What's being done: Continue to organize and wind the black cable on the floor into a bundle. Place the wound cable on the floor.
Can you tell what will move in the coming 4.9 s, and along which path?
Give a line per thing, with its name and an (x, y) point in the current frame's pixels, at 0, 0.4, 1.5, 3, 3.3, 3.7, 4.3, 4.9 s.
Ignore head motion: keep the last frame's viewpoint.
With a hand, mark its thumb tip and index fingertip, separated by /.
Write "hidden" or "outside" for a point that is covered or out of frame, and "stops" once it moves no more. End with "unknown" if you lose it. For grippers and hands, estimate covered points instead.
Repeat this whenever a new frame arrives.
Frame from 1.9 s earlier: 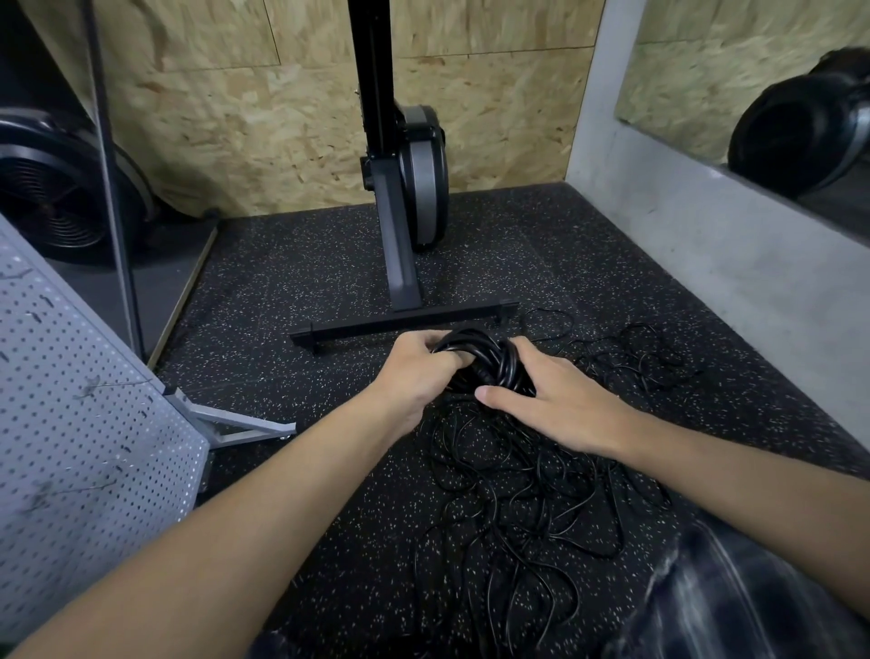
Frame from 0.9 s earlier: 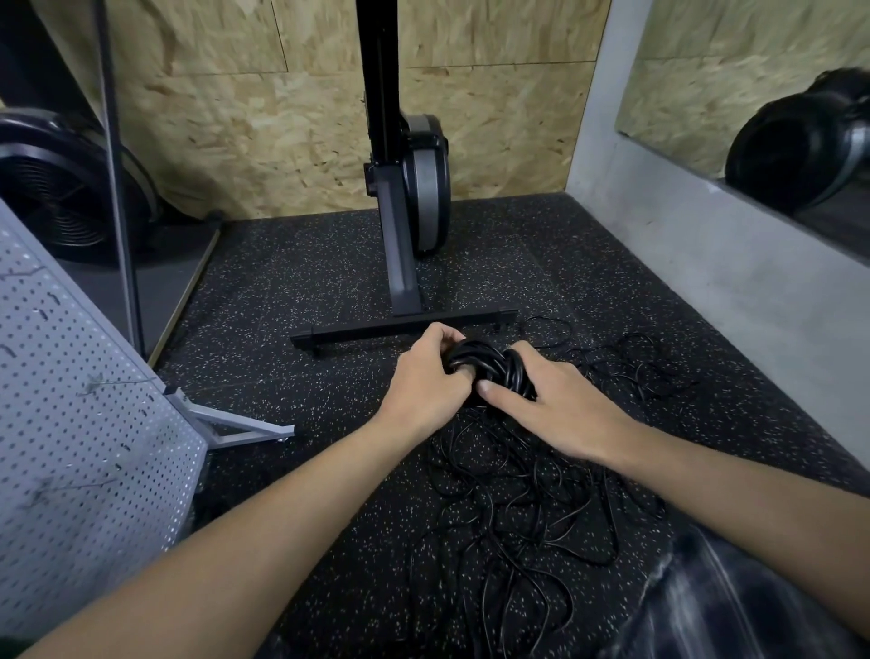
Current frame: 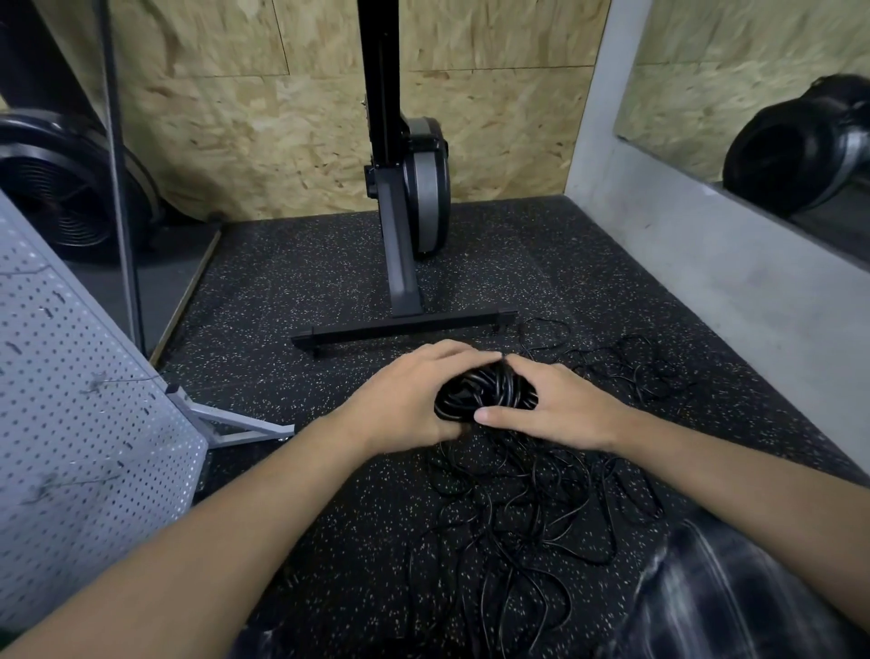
bundled black cable: (484, 390) (463, 387) (241, 457) (260, 524) stops
black power cable: hidden hidden hidden hidden hidden (437, 627) (444, 608) (442, 510)
left hand: (464, 423)/(496, 350) (446, 415)/(448, 357) (246, 487)/(203, 501) (339, 450)/(333, 433) (388, 538)/(384, 518) (411, 657)/(399, 622) (435, 609)/(429, 616) (439, 509)/(437, 503)
right hand: (475, 413)/(481, 382) (488, 428)/(480, 371) (367, 457)/(356, 408) (394, 481)/(392, 440) (433, 549)/(429, 511) (479, 640)/(472, 590) (466, 625)/(461, 609) (454, 519)/(450, 506)

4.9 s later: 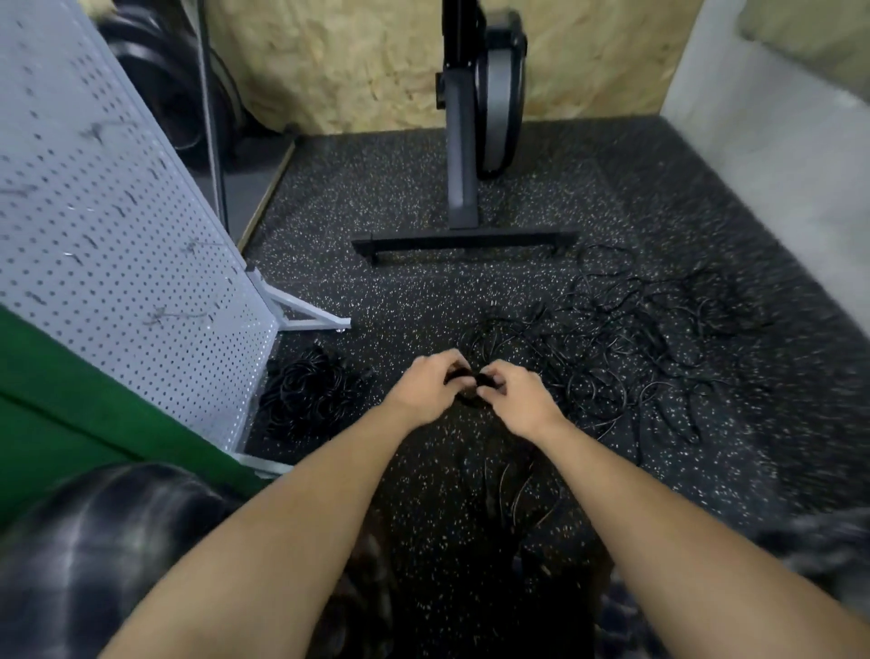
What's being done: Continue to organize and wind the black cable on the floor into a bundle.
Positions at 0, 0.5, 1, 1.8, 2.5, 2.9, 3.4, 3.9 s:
black power cable: (472, 382) (492, 266) (487, 243) (511, 218) (539, 216) (511, 217) (535, 193) (546, 195)
left hand: (469, 378)/(468, 375) (483, 248)/(481, 243) (471, 230)/(486, 219) (479, 205)/(491, 207) (521, 206)/(516, 201) (483, 203)/(474, 201) (494, 218)/(506, 234) (503, 213)/(508, 229)
right hand: (482, 390)/(480, 381) (518, 268)/(504, 249) (495, 240)/(487, 225) (542, 200)/(532, 199) (559, 189)/(558, 200) (539, 199)/(539, 203) (569, 159)/(569, 151) (609, 156)/(600, 168)

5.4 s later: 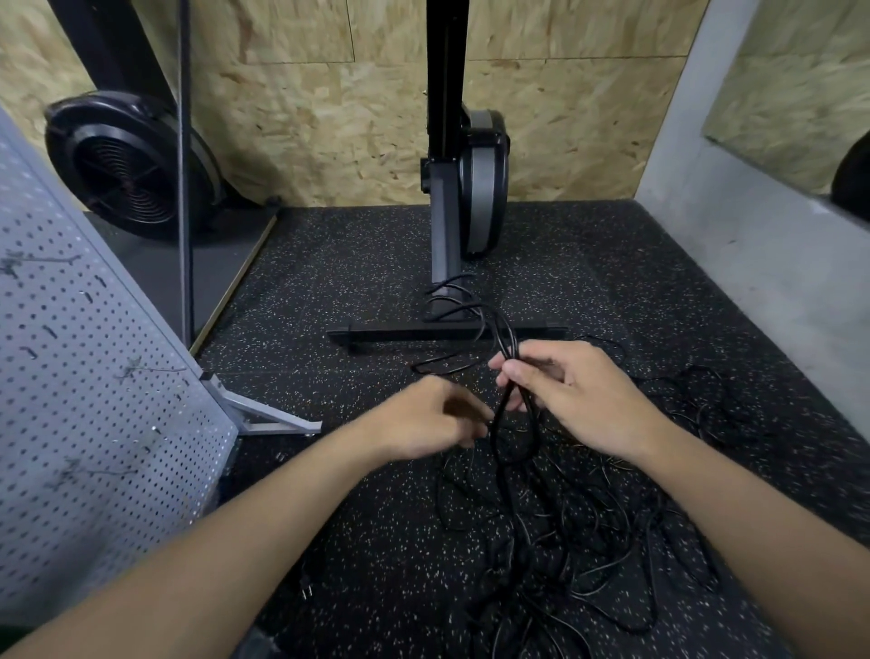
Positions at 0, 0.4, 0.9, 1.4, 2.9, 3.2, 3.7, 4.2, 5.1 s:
black power cable: (503, 374) (511, 365) (486, 386) (469, 371) (477, 390) (474, 390) (472, 357) (472, 337) (483, 335)
left hand: (469, 427)/(492, 421) (548, 445)/(520, 436) (475, 365)/(482, 363) (419, 327)/(425, 325) (452, 354)/(460, 374) (437, 351)/(446, 350) (457, 329)/(449, 351) (443, 356)/(453, 363) (465, 335)/(477, 343)
right hand: (507, 364)/(494, 376) (508, 343)/(489, 343) (520, 401)/(517, 383) (485, 436)/(483, 438) (505, 412)/(495, 418) (538, 425)/(525, 429) (499, 373)/(475, 382) (530, 340)/(507, 348) (496, 365)/(485, 400)

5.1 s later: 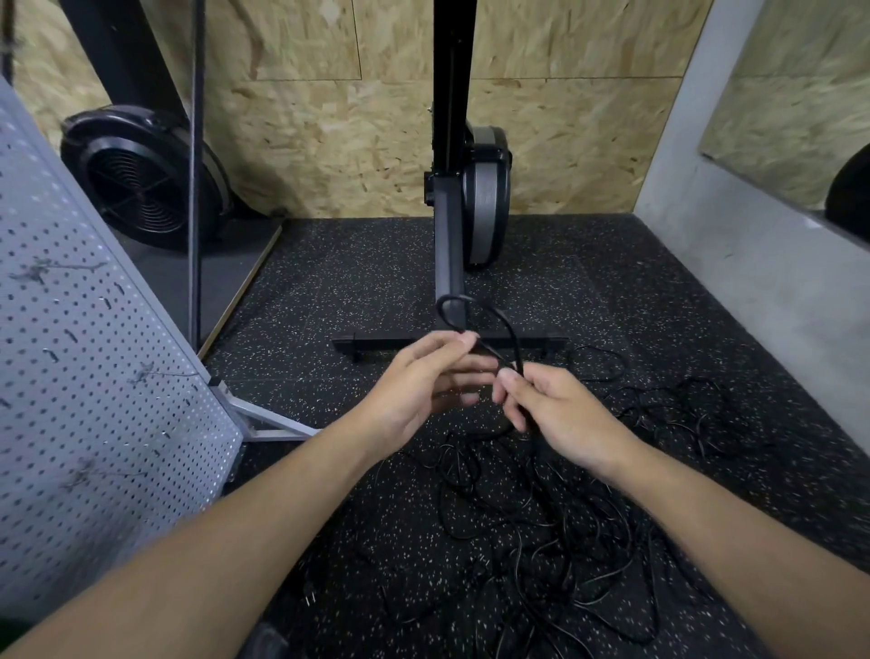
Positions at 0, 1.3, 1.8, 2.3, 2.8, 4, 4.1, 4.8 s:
black power cable: (489, 342) (490, 411) (515, 423) (505, 391) (484, 384) (536, 353) (551, 348) (506, 415)
left hand: (472, 342)/(483, 350) (495, 392)/(498, 375) (504, 409)/(507, 401) (463, 374)/(467, 398) (454, 350)/(456, 376) (487, 466)/(504, 470) (487, 451)/(489, 455) (509, 403)/(488, 375)
right hand: (502, 371)/(492, 405) (500, 407)/(510, 454) (497, 460)/(507, 464) (524, 402)/(535, 425) (506, 393)/(500, 431) (533, 349)/(520, 378) (550, 344)/(535, 371) (505, 426)/(501, 454)

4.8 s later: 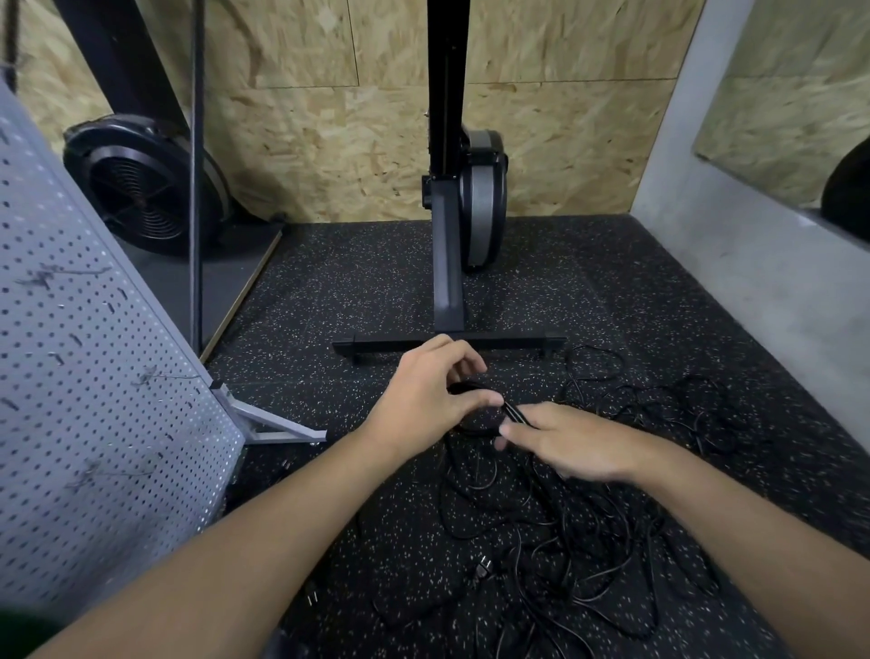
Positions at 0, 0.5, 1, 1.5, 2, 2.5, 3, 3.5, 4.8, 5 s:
black power cable: (500, 412) (493, 422) (501, 382) (487, 390) (479, 405) (513, 356) (542, 357) (527, 388) (516, 377) (511, 372)
left hand: (503, 400)/(482, 372) (499, 399)/(482, 398) (470, 368)/(477, 381) (463, 372)/(467, 359) (466, 368)/(465, 364) (461, 423)/(489, 396) (497, 406)/(497, 410) (510, 396)/(499, 385) (441, 343)/(454, 342) (462, 333)/(473, 341)
right hand: (500, 422)/(497, 450) (500, 434)/(503, 451) (516, 392)/(516, 412) (497, 408)/(494, 425) (472, 433)/(482, 454) (500, 379)/(516, 413) (545, 376)/(549, 392) (520, 401)/(516, 407) (527, 398)/(534, 423) (525, 394)/(532, 419)

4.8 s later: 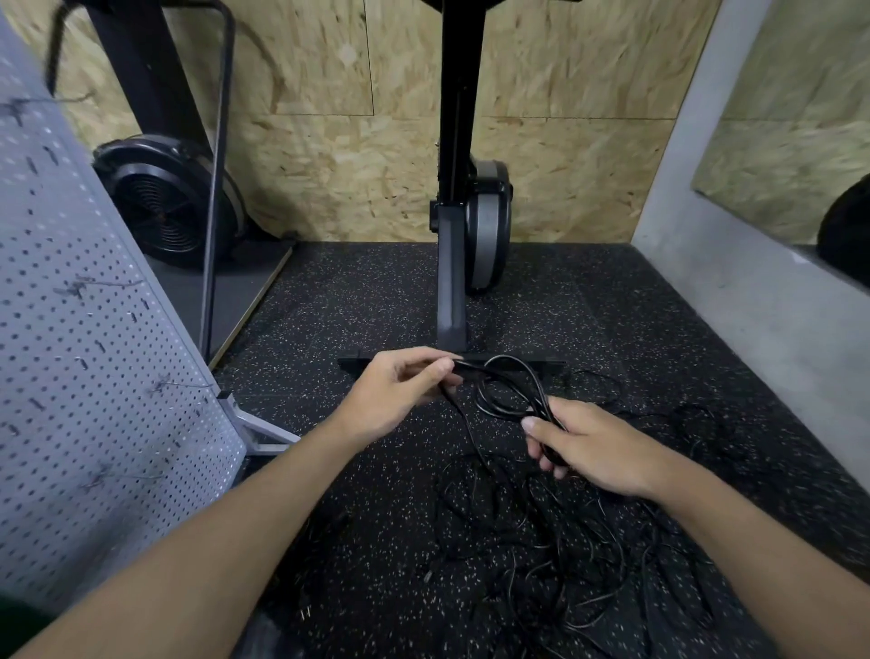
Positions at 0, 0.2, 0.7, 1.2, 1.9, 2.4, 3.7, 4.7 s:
black power cable: (514, 397) (509, 393) (503, 397) (545, 357) (594, 365) (556, 426) (554, 402) (625, 367)
left hand: (444, 362)/(456, 362) (465, 353)/(475, 362) (473, 359)/(486, 394) (501, 395)/(522, 388) (556, 425)/(547, 419) (568, 416)/(570, 372) (520, 372)/(522, 381) (556, 448)/(546, 464)
right hand: (523, 417)/(530, 442) (522, 414)/(528, 438) (507, 412)/(506, 433) (530, 372)/(520, 386) (594, 384)/(599, 397) (564, 444)/(556, 454) (562, 415)/(574, 442) (605, 377)/(595, 397)

